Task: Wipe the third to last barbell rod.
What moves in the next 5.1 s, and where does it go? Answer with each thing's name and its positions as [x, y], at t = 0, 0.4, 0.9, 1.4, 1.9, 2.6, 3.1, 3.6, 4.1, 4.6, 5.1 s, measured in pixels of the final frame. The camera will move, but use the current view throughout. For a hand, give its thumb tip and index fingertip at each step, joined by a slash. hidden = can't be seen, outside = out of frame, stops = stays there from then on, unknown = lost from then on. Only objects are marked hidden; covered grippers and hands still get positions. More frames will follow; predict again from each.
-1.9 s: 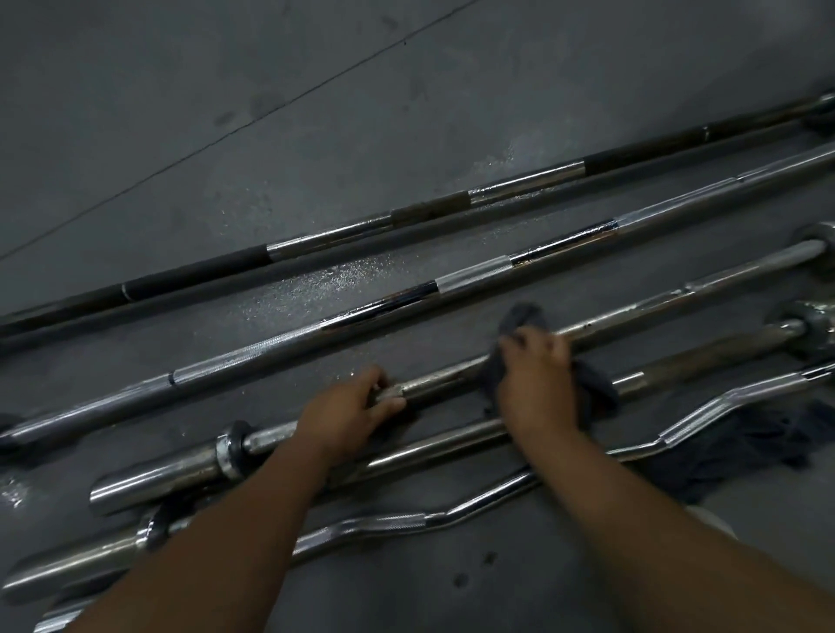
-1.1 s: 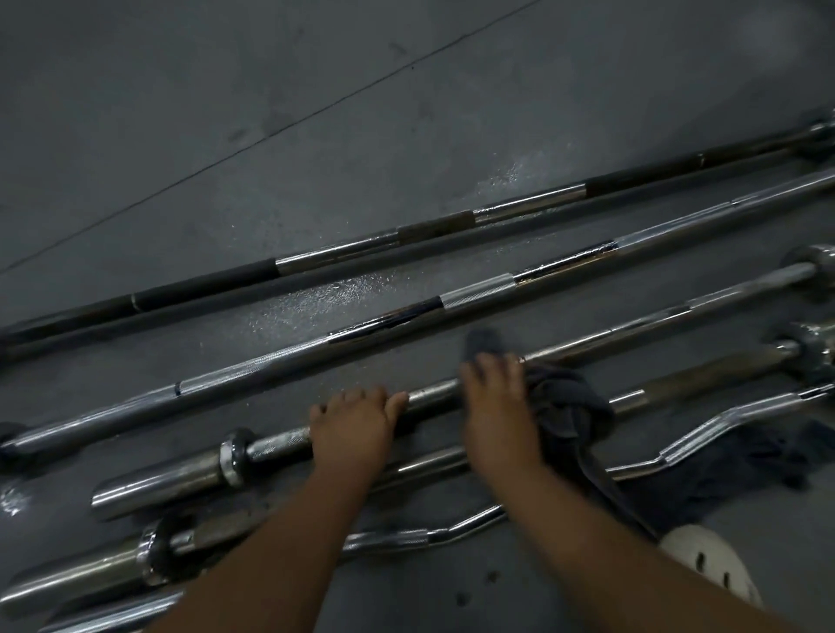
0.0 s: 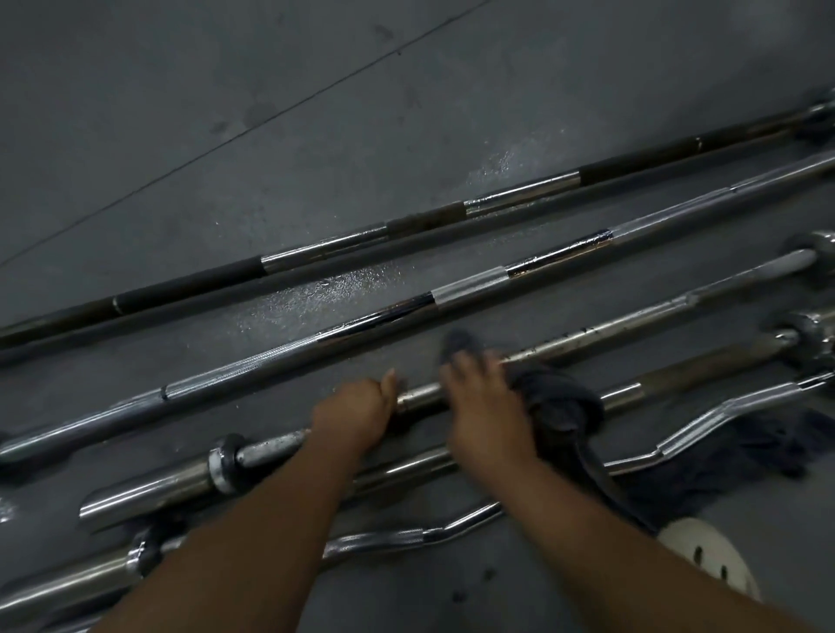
dark gray towel: [574, 431] [571, 435] [588, 413] [575, 436] [580, 423] [572, 447] [590, 596] outside outside [426, 556] [410, 508]
short straight barbell with black-speckled sleeves: [548, 350] [550, 353] [549, 349] [548, 352] [550, 352] [541, 362] [544, 372] [544, 372] [544, 372] [529, 363] [527, 359]
left hand: [396, 370]/[380, 396] [398, 373]/[388, 388] [399, 384]/[379, 409] [399, 370]/[386, 403] [387, 377]/[375, 398] [384, 426]/[376, 421] [360, 527]/[342, 461] outside outside/[134, 618] [222, 517]/[215, 458] [252, 487]/[245, 423]
right hand: [461, 414]/[446, 363] [441, 446]/[418, 393] [507, 395]/[492, 349] [456, 427]/[439, 372] [498, 405]/[475, 360] [460, 414]/[436, 408] [443, 514]/[403, 469] outside outside/[321, 575] [389, 444]/[373, 401] [274, 480]/[262, 439]

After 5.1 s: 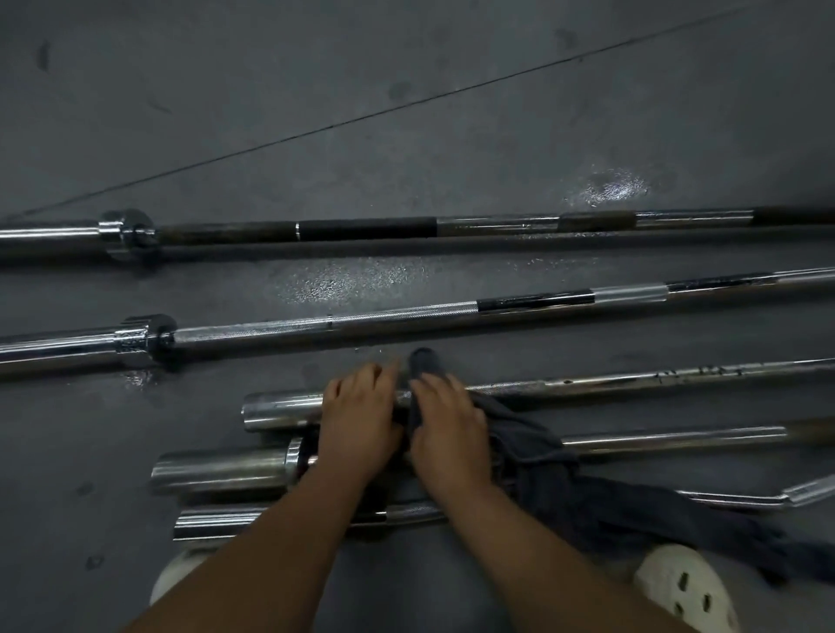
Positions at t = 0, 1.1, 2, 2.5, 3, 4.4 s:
dark gray towel: [561, 486] [544, 487] [591, 475] [588, 474] [574, 472] [575, 495]
short straight barbell with black-speckled sleeves: [659, 378] [659, 375] [676, 364] [667, 366] [667, 368] [677, 382]
left hand: [392, 429]/[392, 369] [377, 424]/[370, 370] [395, 393]/[385, 355] [385, 409]/[386, 351] [392, 410]/[379, 355] [389, 408]/[376, 380]
right hand: [423, 427]/[412, 387] [407, 430]/[391, 384] [510, 413]/[494, 368] [527, 401]/[509, 359] [494, 408]/[479, 363] [459, 414]/[442, 394]

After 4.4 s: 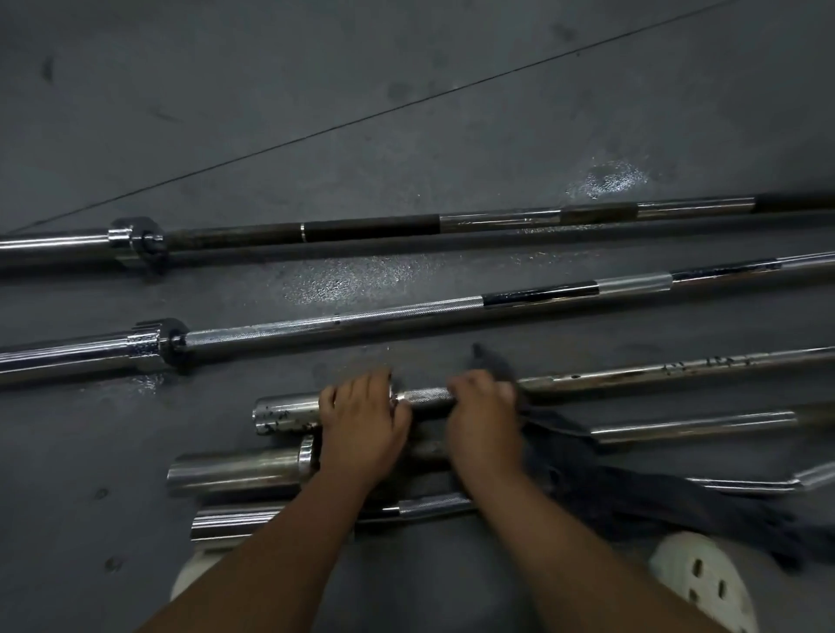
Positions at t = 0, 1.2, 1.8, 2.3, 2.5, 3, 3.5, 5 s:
dark gray towel: [587, 483] [577, 457] [574, 474] [589, 469] [582, 464] [565, 472] [571, 463] [590, 458]
short straight barbell with black-speckled sleeves: [685, 369] [668, 338] [682, 374] [690, 351] [683, 350] [678, 372] [673, 353] [694, 352]
left hand: [400, 402]/[386, 376] [389, 411]/[376, 342] [381, 425]/[374, 394] [405, 395]/[379, 347] [413, 393]/[383, 348] [400, 400]/[386, 372] [414, 403]/[382, 355] [454, 384]/[441, 377]
right hand: [469, 407]/[451, 387] [492, 387]/[482, 339] [463, 414]/[446, 386] [479, 405]/[460, 374] [477, 397]/[468, 378] [450, 419]/[442, 410] [494, 391]/[487, 379] [513, 398]/[497, 366]

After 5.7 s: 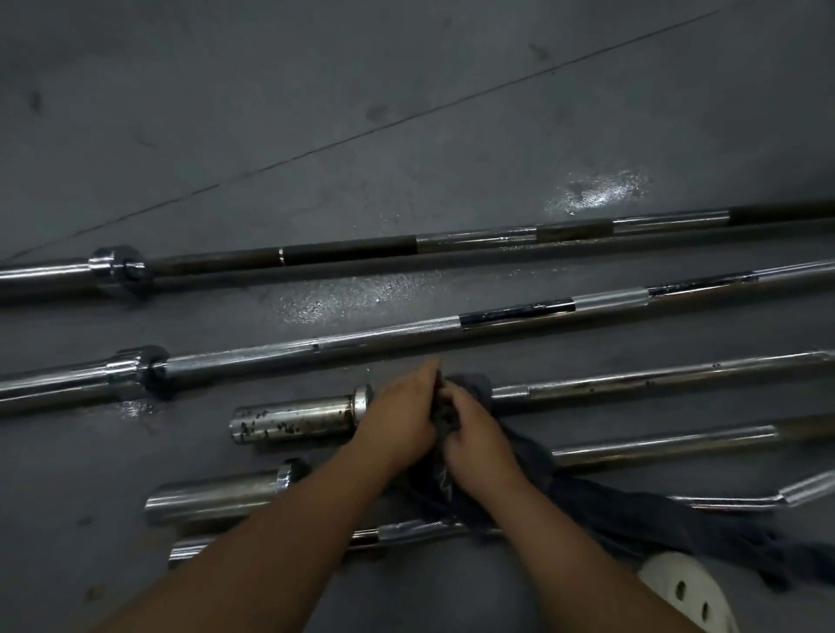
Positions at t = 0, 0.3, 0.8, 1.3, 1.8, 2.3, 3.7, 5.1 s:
dark gray towel: [561, 493] [563, 495] [552, 495] [548, 488] [562, 486] [508, 498] [593, 488] [625, 485]
short straight barbell with black-speckled sleeves: [659, 376] [660, 375] [654, 374] [651, 375] [650, 375] [663, 397] [709, 394] [663, 385]
left hand: [435, 415]/[438, 366] [450, 456]/[437, 370] [410, 423]/[419, 390] [430, 407]/[431, 355] [381, 435]/[376, 374] [382, 459]/[371, 380] [475, 431]/[478, 386] [561, 410]/[542, 390]
right hand: [438, 430]/[423, 393] [458, 391]/[459, 357] [498, 439]/[496, 388] [424, 432]/[432, 376] [415, 426]/[410, 389] [479, 426]/[469, 413] [625, 400]/[626, 390] [606, 415]/[575, 373]

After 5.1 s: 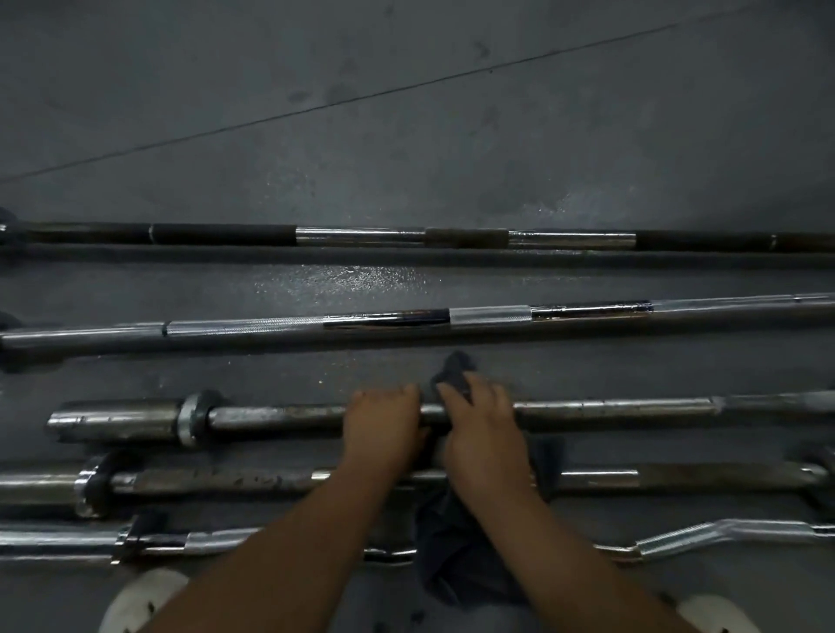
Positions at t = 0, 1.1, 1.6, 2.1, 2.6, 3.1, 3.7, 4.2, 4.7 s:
dark gray towel: [463, 516] [474, 520] [532, 582] outside [682, 632] [618, 537] [609, 529] [609, 527] [611, 514]
short straight barbell with black-speckled sleeves: [522, 412] [543, 409] [524, 393] [524, 393] [524, 393] [531, 407] stops
left hand: [424, 427]/[412, 403] [452, 411]/[427, 404] [444, 480]/[430, 435] outside [557, 482]/[538, 440] [524, 416]/[509, 396] [555, 430]/[535, 409] [567, 420]/[543, 402] [589, 428]/[566, 408]
right hand: [461, 438]/[443, 389] [486, 441]/[455, 390] [609, 502]/[603, 415] outside [718, 508]/[717, 423] [576, 428]/[552, 379] [606, 430]/[588, 390] [635, 430]/[615, 382] [661, 443]/[654, 382]

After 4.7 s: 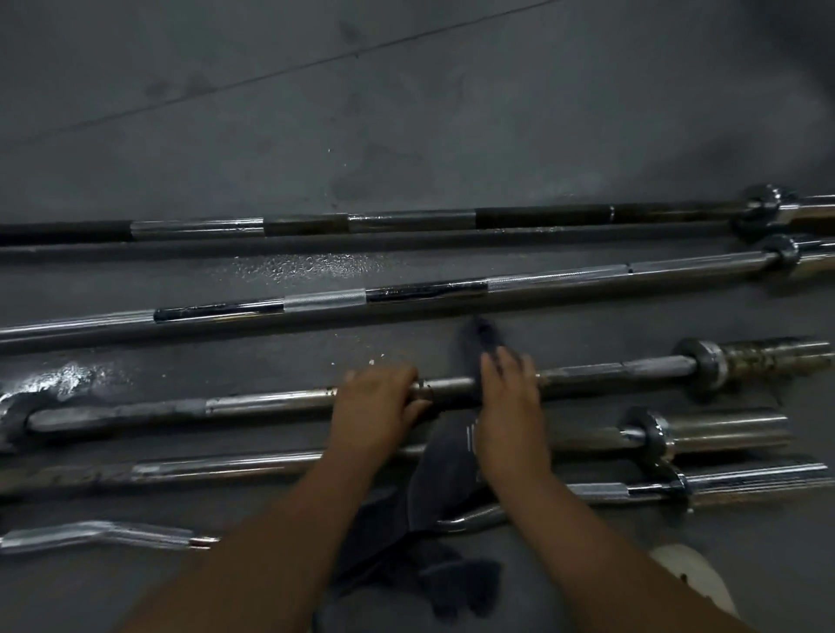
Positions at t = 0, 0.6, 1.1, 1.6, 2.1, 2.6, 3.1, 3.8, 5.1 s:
dark gray towel: [437, 489] [484, 554] outside [644, 595] [569, 485] [603, 478] [607, 480] [612, 468] [590, 482]
short straight barbell with black-speckled sleeves: [372, 394] [383, 397] [383, 397] [383, 397] [358, 390] [369, 385] [384, 390] [390, 384] [382, 397]
left hand: [425, 407]/[405, 389] [417, 422]/[404, 382] outside/[766, 578] [541, 471]/[529, 429] [502, 391]/[488, 383] [522, 392]/[499, 369] [531, 396]/[523, 379] [550, 380]/[529, 367] [544, 362]/[516, 375]
right hand: [492, 418]/[487, 359] [557, 488]/[515, 432] unknown

